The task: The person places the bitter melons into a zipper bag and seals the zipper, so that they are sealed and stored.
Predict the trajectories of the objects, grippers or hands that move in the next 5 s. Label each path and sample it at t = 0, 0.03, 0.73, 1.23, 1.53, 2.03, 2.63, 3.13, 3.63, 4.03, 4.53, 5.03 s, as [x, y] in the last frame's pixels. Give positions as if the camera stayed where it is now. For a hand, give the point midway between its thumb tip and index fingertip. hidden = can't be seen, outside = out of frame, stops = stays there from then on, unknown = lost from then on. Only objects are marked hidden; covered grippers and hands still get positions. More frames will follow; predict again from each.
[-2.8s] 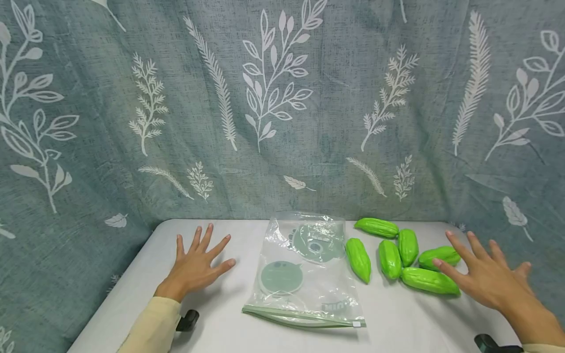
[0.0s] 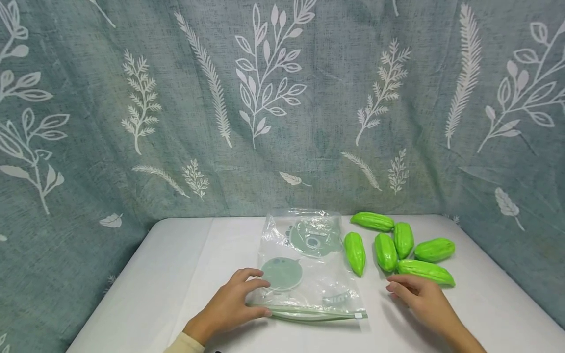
clear zipper bag with green print: [305, 266] [305, 266] [307, 266] [305, 266] [305, 265] [303, 266] [298, 260] stops
left hand: [278, 294] [278, 294] [279, 295] [281, 292] [279, 288] [279, 284] [284, 278] [310, 315] [310, 319] [308, 317] [308, 307] [283, 285]
right hand: [390, 276] [389, 276] [363, 281] [360, 280] [345, 284] [330, 305] [330, 290] [331, 287] [329, 275] [335, 269] [332, 275] [335, 274]

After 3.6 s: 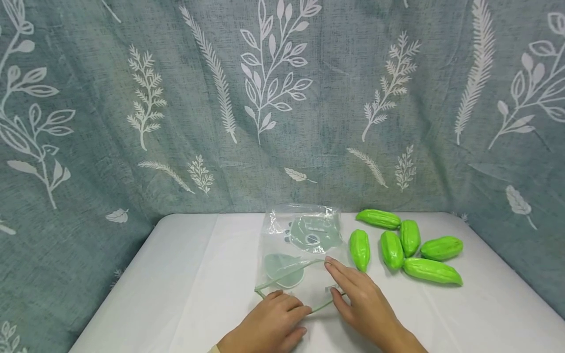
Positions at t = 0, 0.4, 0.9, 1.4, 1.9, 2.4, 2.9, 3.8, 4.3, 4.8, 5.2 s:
left hand: [314, 316] [313, 314] [313, 303] [288, 281] [285, 278] [281, 272] [285, 263] [285, 259] [286, 258] [287, 262] [287, 263]
right hand: [334, 272] [341, 266] [337, 272] [340, 271] [337, 271] [338, 271] [334, 271] [339, 267] [349, 266] [377, 260] [416, 255]

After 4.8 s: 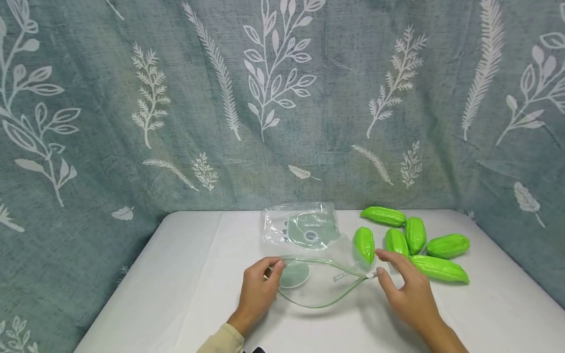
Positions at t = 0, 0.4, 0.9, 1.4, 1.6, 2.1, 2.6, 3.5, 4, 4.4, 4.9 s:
green bitter melon: [439, 270] [439, 270] [439, 270] [438, 269] [439, 269] [437, 269] [438, 271] [436, 258] [424, 248] [411, 251] [395, 251]
right hand: [382, 257] [421, 253] [464, 257] [454, 259] [449, 260] [445, 260] [450, 268] [445, 256] [433, 248] [419, 245] [404, 244]

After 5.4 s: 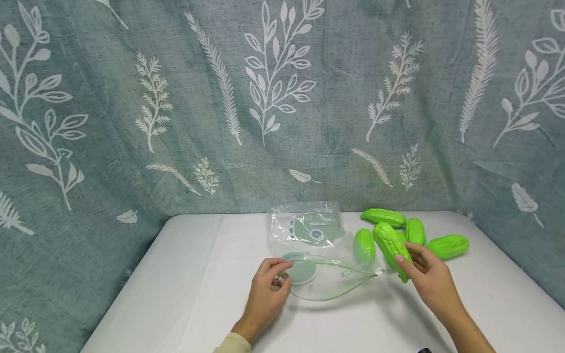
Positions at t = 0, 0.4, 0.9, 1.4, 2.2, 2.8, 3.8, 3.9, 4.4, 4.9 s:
green bitter melon: [393, 250] [383, 251] [371, 255] [357, 261] [334, 272] [323, 284] [322, 285] [321, 284] [322, 276] [324, 263]
left hand: [298, 268] [301, 269] [302, 271] [302, 272] [302, 272] [303, 275] [305, 276] [305, 276] stops
right hand: [402, 244] [393, 245] [381, 251] [366, 259] [343, 271] [332, 278] [331, 279] [328, 278] [327, 270] [332, 262]

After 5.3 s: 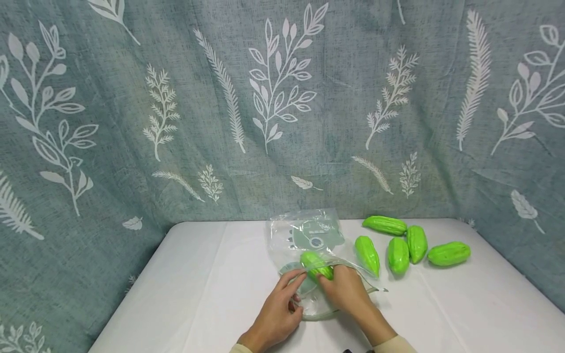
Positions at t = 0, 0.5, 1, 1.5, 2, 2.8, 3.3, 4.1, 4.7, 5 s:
green bitter melon: [319, 267] [316, 264] [317, 260] [321, 261] [317, 259] [311, 254] [311, 252] [310, 245] [306, 241] [304, 239]
right hand: [329, 270] [328, 263] [328, 260] [331, 261] [326, 260] [324, 254] [325, 251] [323, 245] [319, 245] [317, 243]

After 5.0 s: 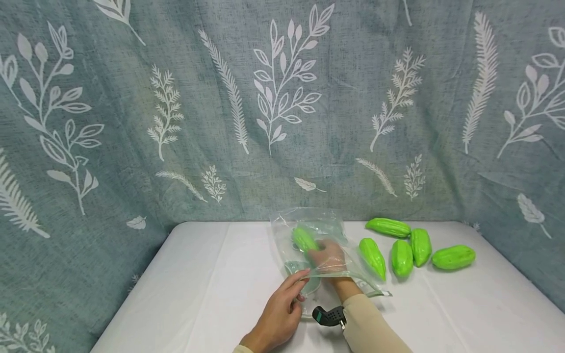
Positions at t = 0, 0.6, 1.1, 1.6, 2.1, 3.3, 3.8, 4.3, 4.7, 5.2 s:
left hand: [310, 287] [310, 287] [309, 288] [307, 287] [307, 286] [303, 281] stops
right hand: [320, 245] [317, 242] [316, 241] [316, 241] [321, 245] [313, 281] [325, 290] [337, 291] [356, 272] [382, 256]

